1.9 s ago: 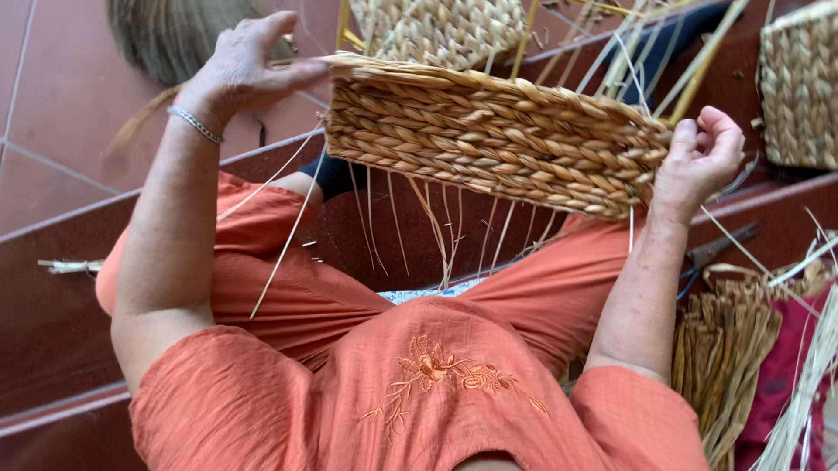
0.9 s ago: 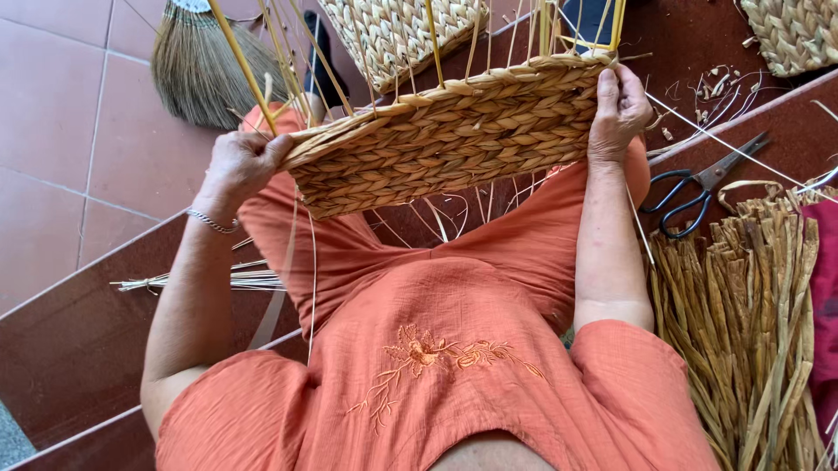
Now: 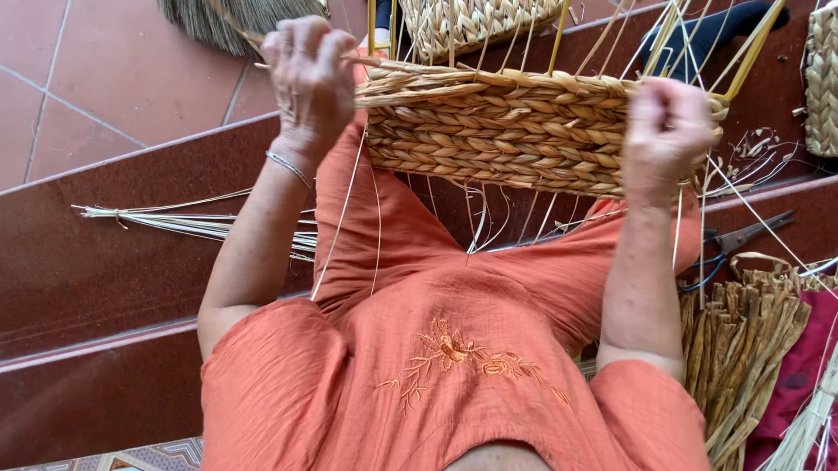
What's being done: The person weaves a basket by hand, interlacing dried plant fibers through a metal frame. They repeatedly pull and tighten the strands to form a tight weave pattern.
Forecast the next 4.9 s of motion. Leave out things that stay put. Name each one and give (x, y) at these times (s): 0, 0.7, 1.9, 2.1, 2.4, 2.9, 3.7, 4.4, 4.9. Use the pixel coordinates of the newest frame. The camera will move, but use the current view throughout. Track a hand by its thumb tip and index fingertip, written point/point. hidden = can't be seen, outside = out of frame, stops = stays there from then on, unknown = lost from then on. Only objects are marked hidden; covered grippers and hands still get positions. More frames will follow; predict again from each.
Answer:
partly woven basket on yellow metal frame: (524, 128) (534, 124) stops
left hand: (356, 57)/(350, 45) (400, 41)/(403, 39) (405, 107)/(394, 88) (389, 104)/(384, 102) (337, 23)/(331, 14) (440, 22)/(442, 16) (381, 64)/(374, 54) (370, 118)/(361, 98) (409, 57)/(408, 49)
right hand: (649, 81)/(651, 85) (457, 65)/(457, 57) (456, 43)/(458, 28) (443, 45)/(435, 44) (438, 68)/(434, 56) (450, 53)/(446, 51) (429, 59)/(435, 63) (431, 42)/(425, 27) (428, 55)/(428, 54)

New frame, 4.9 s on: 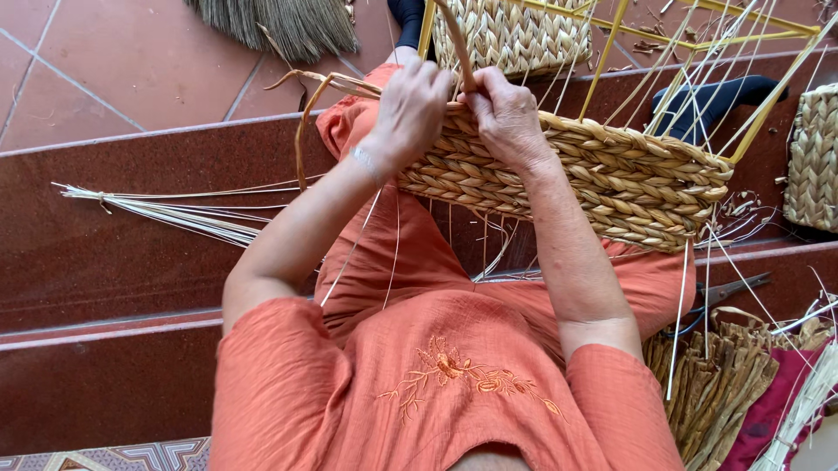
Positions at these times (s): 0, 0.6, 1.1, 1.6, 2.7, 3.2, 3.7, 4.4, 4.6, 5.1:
left hand: (446, 87)/(447, 81) (428, 112)/(445, 103) (410, 77)/(404, 66) (400, 98)/(383, 83) (396, 93)/(381, 89) (401, 159)/(386, 135) (373, 107)/(373, 101) (428, 117)/(426, 102) (416, 106)/(418, 94) (398, 64)/(411, 46)
right hand: (467, 90)/(467, 88) (455, 86)/(454, 88) (463, 81)/(462, 75) (463, 80)/(466, 74) (461, 81)/(463, 78) (462, 84)/(471, 65) (464, 82)/(471, 69) (460, 86)/(476, 42) (452, 82)/(445, 70) (456, 85)/(455, 84)

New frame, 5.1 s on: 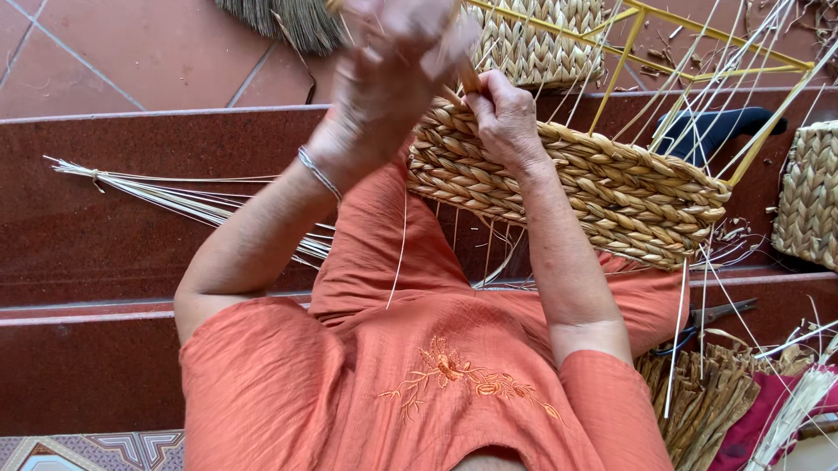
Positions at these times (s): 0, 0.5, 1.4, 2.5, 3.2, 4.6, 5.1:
left hand: (422, 66)/(436, 49) (472, 40)/(471, 38) (403, 99)/(391, 102) unknown
right hand: (472, 92)/(471, 91) (480, 88)/(478, 87) (467, 84)/(466, 89) (489, 42)/(490, 33) (577, 58)/(560, 54) (431, 86)/(441, 100) (496, 91)/(492, 91)

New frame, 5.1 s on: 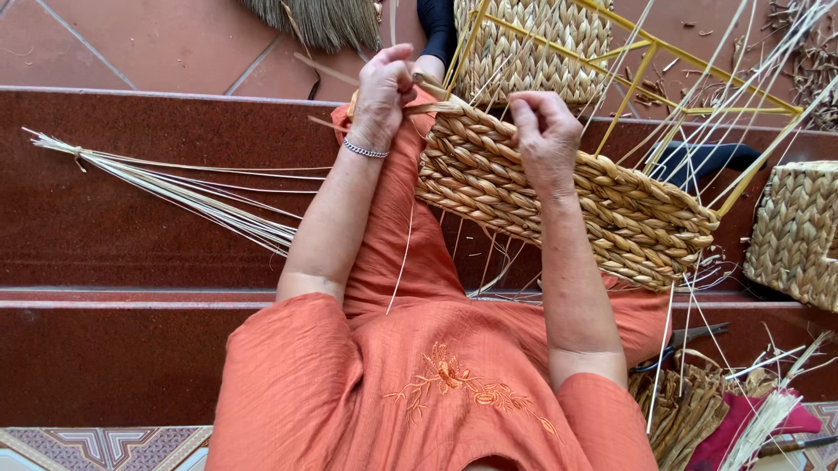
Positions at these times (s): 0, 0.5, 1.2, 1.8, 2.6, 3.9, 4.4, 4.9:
left hand: (409, 69)/(414, 47) (411, 58)/(410, 71) (503, 59)/(494, 60) (423, 107)/(424, 119) (436, 105)/(433, 106) (429, 75)/(415, 70) (441, 80)/(438, 91) (453, 84)/(453, 77)
right hand: (515, 100)/(511, 100) (514, 120)/(512, 115) (473, 101)/(477, 85) (437, 81)/(435, 71) (426, 70)/(437, 65) (456, 71)/(457, 68) (482, 90)/(471, 76) (478, 112)/(455, 84)

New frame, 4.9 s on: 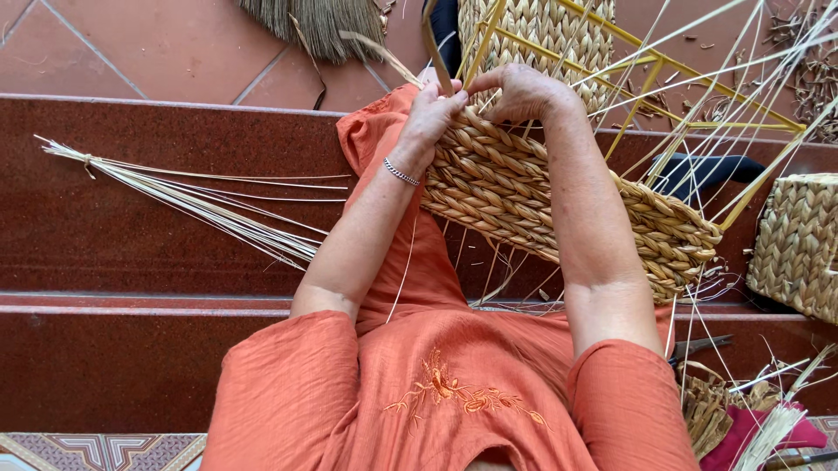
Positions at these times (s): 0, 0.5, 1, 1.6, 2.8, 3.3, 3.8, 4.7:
left hand: (464, 92)/(463, 84) (463, 95)/(461, 86) (462, 107)/(455, 96) (459, 104)/(455, 96) (486, 96)/(484, 81) (493, 116)/(496, 106) (497, 100)/(491, 83) (444, 58)/(454, 73)
right hand: (489, 120)/(466, 91) (482, 109)/(477, 98) (479, 94)/(478, 81) (484, 110)/(477, 105) (531, 109)/(525, 107) (513, 108)/(523, 108) (522, 142)/(535, 153) (672, 237)/(692, 235)

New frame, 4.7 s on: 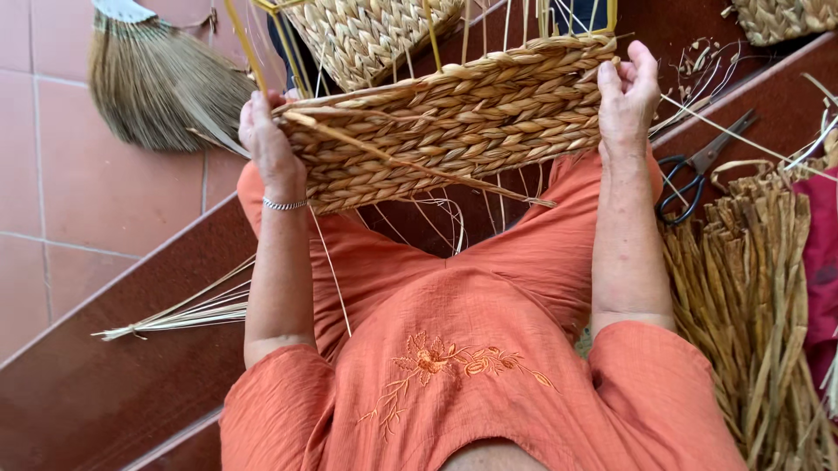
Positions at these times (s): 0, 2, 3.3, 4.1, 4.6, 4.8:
partly woven basket on yellow metal frame: (448, 124) outside (455, 128) (440, 135) (493, 120) (485, 125)
long dried brown fiber strand: hidden hidden hidden (712, 344) (693, 222) (606, 144)
right hand: (606, 67)/(633, 45) outside (628, 142)/(633, 134) (700, 254)/(701, 253) (661, 148)/(662, 135) (505, 84)/(504, 75)

